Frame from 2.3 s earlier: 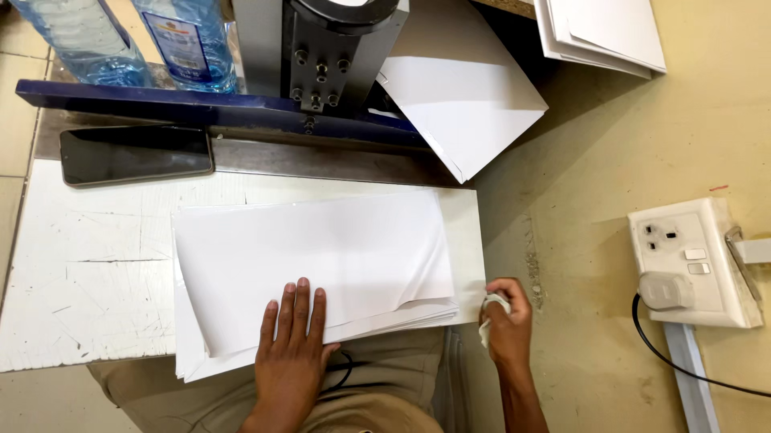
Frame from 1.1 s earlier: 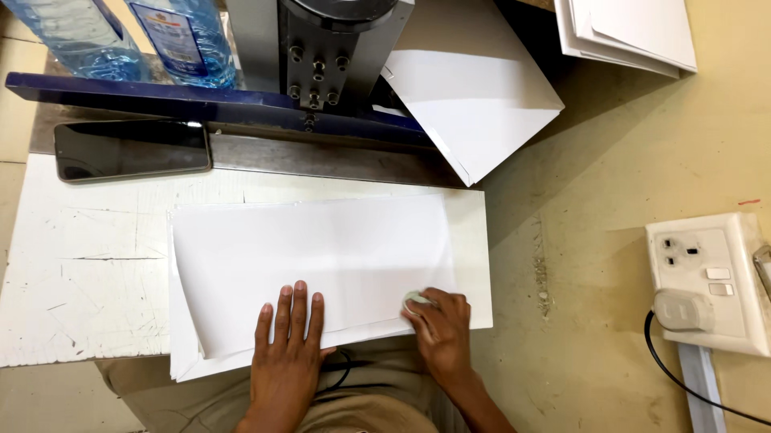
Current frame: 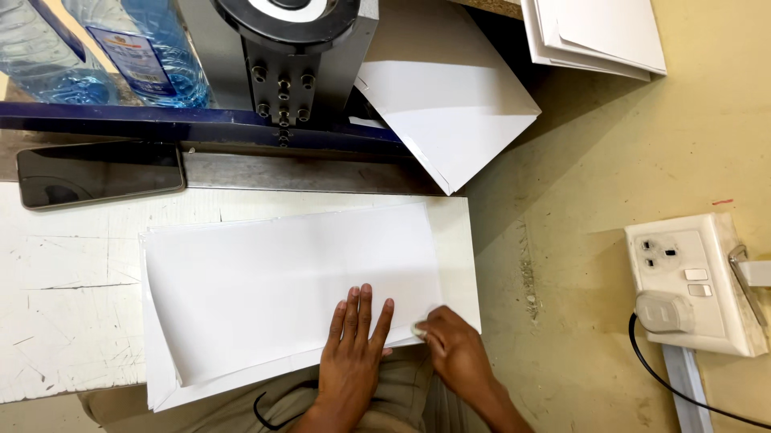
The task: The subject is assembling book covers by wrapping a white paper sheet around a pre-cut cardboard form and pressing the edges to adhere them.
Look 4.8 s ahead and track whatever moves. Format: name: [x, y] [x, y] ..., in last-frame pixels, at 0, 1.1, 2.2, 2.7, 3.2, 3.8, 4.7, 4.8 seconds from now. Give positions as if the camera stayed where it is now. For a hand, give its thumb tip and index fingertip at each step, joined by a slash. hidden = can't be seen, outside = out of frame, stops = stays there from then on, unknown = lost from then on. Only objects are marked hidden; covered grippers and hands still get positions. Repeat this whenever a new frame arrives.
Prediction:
small pale green cloth: [420, 331] [418, 346] [229, 373] [251, 337] [241, 286] [230, 232] [268, 232] [267, 242]
white paper-lined book cover: [293, 295] [292, 293] [297, 293] [282, 308] [270, 301] [269, 296] [281, 294] [285, 298]
left hand: [390, 349]/[391, 300] [386, 347]/[376, 297] [245, 385]/[181, 347] [324, 376]/[278, 325] [303, 361]/[292, 323] [271, 366]/[266, 325] [290, 382]/[223, 330] [283, 380]/[228, 325]
right hand: [424, 334]/[412, 326] [418, 335]/[415, 332] [228, 372]/[223, 376] [256, 349]/[241, 337] [111, 323]/[111, 339] [228, 234]/[220, 235] [264, 239]/[260, 230] [266, 246]/[263, 242]

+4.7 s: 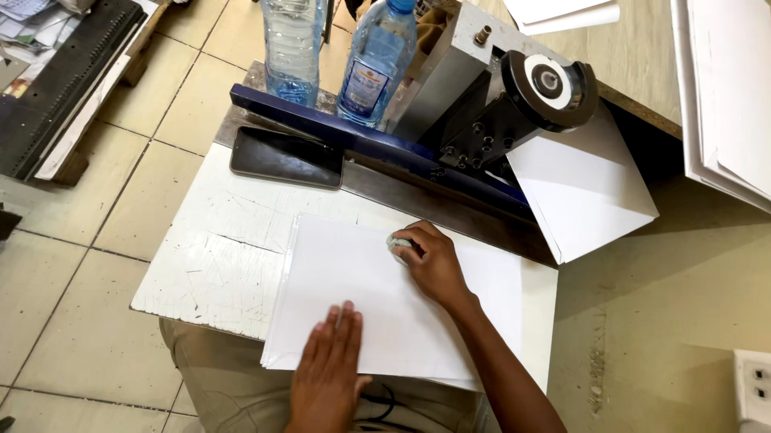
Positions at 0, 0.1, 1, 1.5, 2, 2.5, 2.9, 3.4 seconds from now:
small pale green cloth: [399, 243] [395, 251] [383, 313] [395, 383] [411, 278] [410, 278] [436, 343] [427, 373]
left hand: [376, 384]/[356, 316] [365, 380]/[353, 313] [339, 356]/[349, 312] [340, 364]/[348, 316] [329, 359]/[359, 320] stops
right hand: [395, 248]/[392, 240] [394, 254]/[392, 251] [396, 312]/[384, 311] [396, 382]/[391, 374] [417, 270]/[426, 289] [418, 266]/[423, 281] [440, 339]/[438, 344] [431, 369]/[428, 360]

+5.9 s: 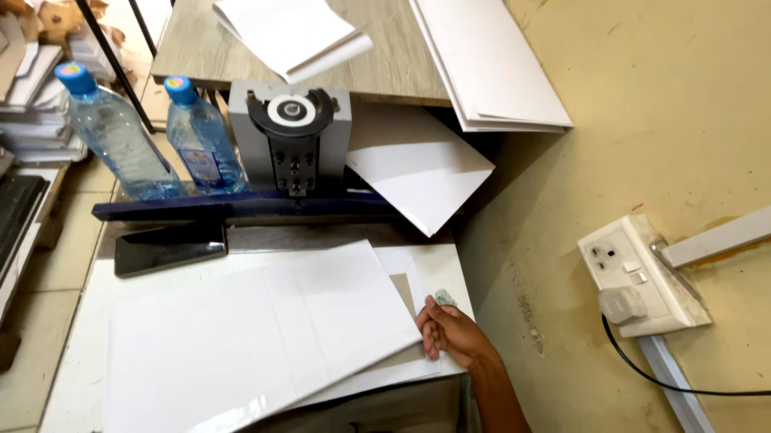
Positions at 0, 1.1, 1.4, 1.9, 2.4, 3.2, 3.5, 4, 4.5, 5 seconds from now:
white paper-lined book cover: [259, 343] [469, 26] [482, 39] [492, 66] stops
white paper lining sheet: [292, 32] [292, 32] [292, 32] [292, 32] [286, 2] [322, 320] [340, 312] [329, 312] [373, 420] [312, 370]
right hand: [426, 301]/[414, 323] [529, 79]/[511, 55] [540, 117]/[517, 82] [350, 64]/[334, 50] outside [334, 266]/[340, 267] [303, 257]/[312, 262] [304, 258]/[310, 261] [400, 397]/[399, 383] [429, 309]/[427, 314]

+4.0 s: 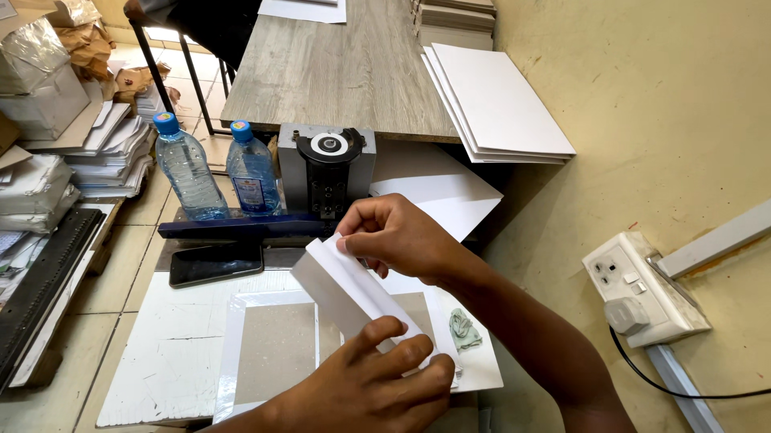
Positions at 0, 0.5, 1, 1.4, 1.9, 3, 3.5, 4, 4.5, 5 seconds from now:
white paper lining sheet: [355, 295] [392, 388] [337, 361] [341, 357] [336, 343] [331, 350] [334, 367] [340, 370] [342, 371] [348, 362]
left hand: [441, 383]/[439, 387] [378, 344]/[374, 345] [189, 388]/[193, 399] [223, 317]/[223, 321] [232, 300]/[232, 298] [209, 318]/[193, 316] [213, 352]/[212, 370] [214, 352]/[206, 381] [216, 346]/[211, 370] [216, 325]/[231, 326]
right hand: [338, 244]/[342, 247] [415, 363]/[414, 352] [443, 308]/[441, 313] [444, 293]/[445, 298] [428, 287]/[427, 287] [430, 281]/[440, 290] [437, 292]/[456, 311] [442, 298]/[452, 313] [441, 299]/[453, 312] [448, 295]/[447, 299]

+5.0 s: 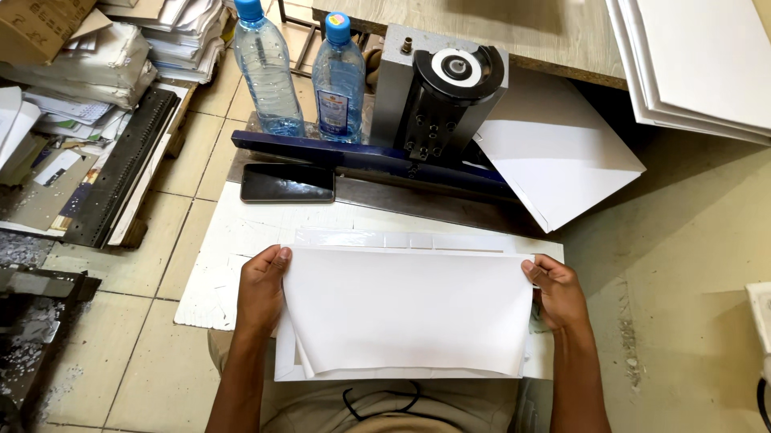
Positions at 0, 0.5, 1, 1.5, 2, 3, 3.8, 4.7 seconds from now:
small pale green cloth: [544, 306] [544, 306] [544, 306] [544, 306] [544, 306] [544, 306] [486, 309] [507, 325]
white paper lining sheet: [407, 310] [396, 295] [397, 292] [404, 278] [399, 278] [405, 282] [397, 280] [389, 288]
book cover with brown cardboard panels: [407, 244] [407, 244] [415, 294] [416, 283] [407, 283] [405, 291] [387, 292] [387, 292]
left hand: [285, 250]/[298, 253] [445, 347]/[428, 270] [465, 379]/[483, 320] [444, 358]/[437, 300] [443, 353]/[437, 301] [372, 359]/[315, 299] [413, 363]/[387, 303] [422, 373]/[395, 305]
right hand: [531, 266]/[527, 270] [498, 252]/[512, 259] [501, 351]/[553, 302] [459, 357]/[488, 299] [459, 356]/[487, 300] [502, 340]/[523, 295] [500, 320]/[494, 305] [512, 335]/[507, 327]

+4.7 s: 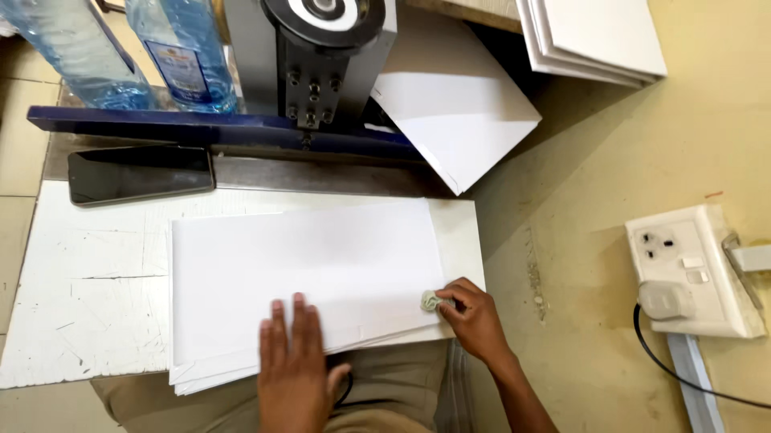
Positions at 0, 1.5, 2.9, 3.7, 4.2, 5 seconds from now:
small pale green cloth: [431, 301] [434, 190] [271, 206] [53, 396] [19, 327] [224, 340]
white paper lining sheet: [304, 283] [308, 273] [300, 273] [276, 276] [283, 282] [268, 276]
left hand: [351, 368]/[310, 306] [424, 320]/[428, 288] [393, 330]/[409, 305] [401, 326]/[398, 300] [403, 321]/[408, 307] [307, 381]/[238, 316]
right hand: [437, 306]/[432, 298] [422, 198]/[423, 204] [283, 212]/[279, 213] [130, 359]/[126, 360] [111, 321]/[113, 325] [277, 331]/[267, 324]

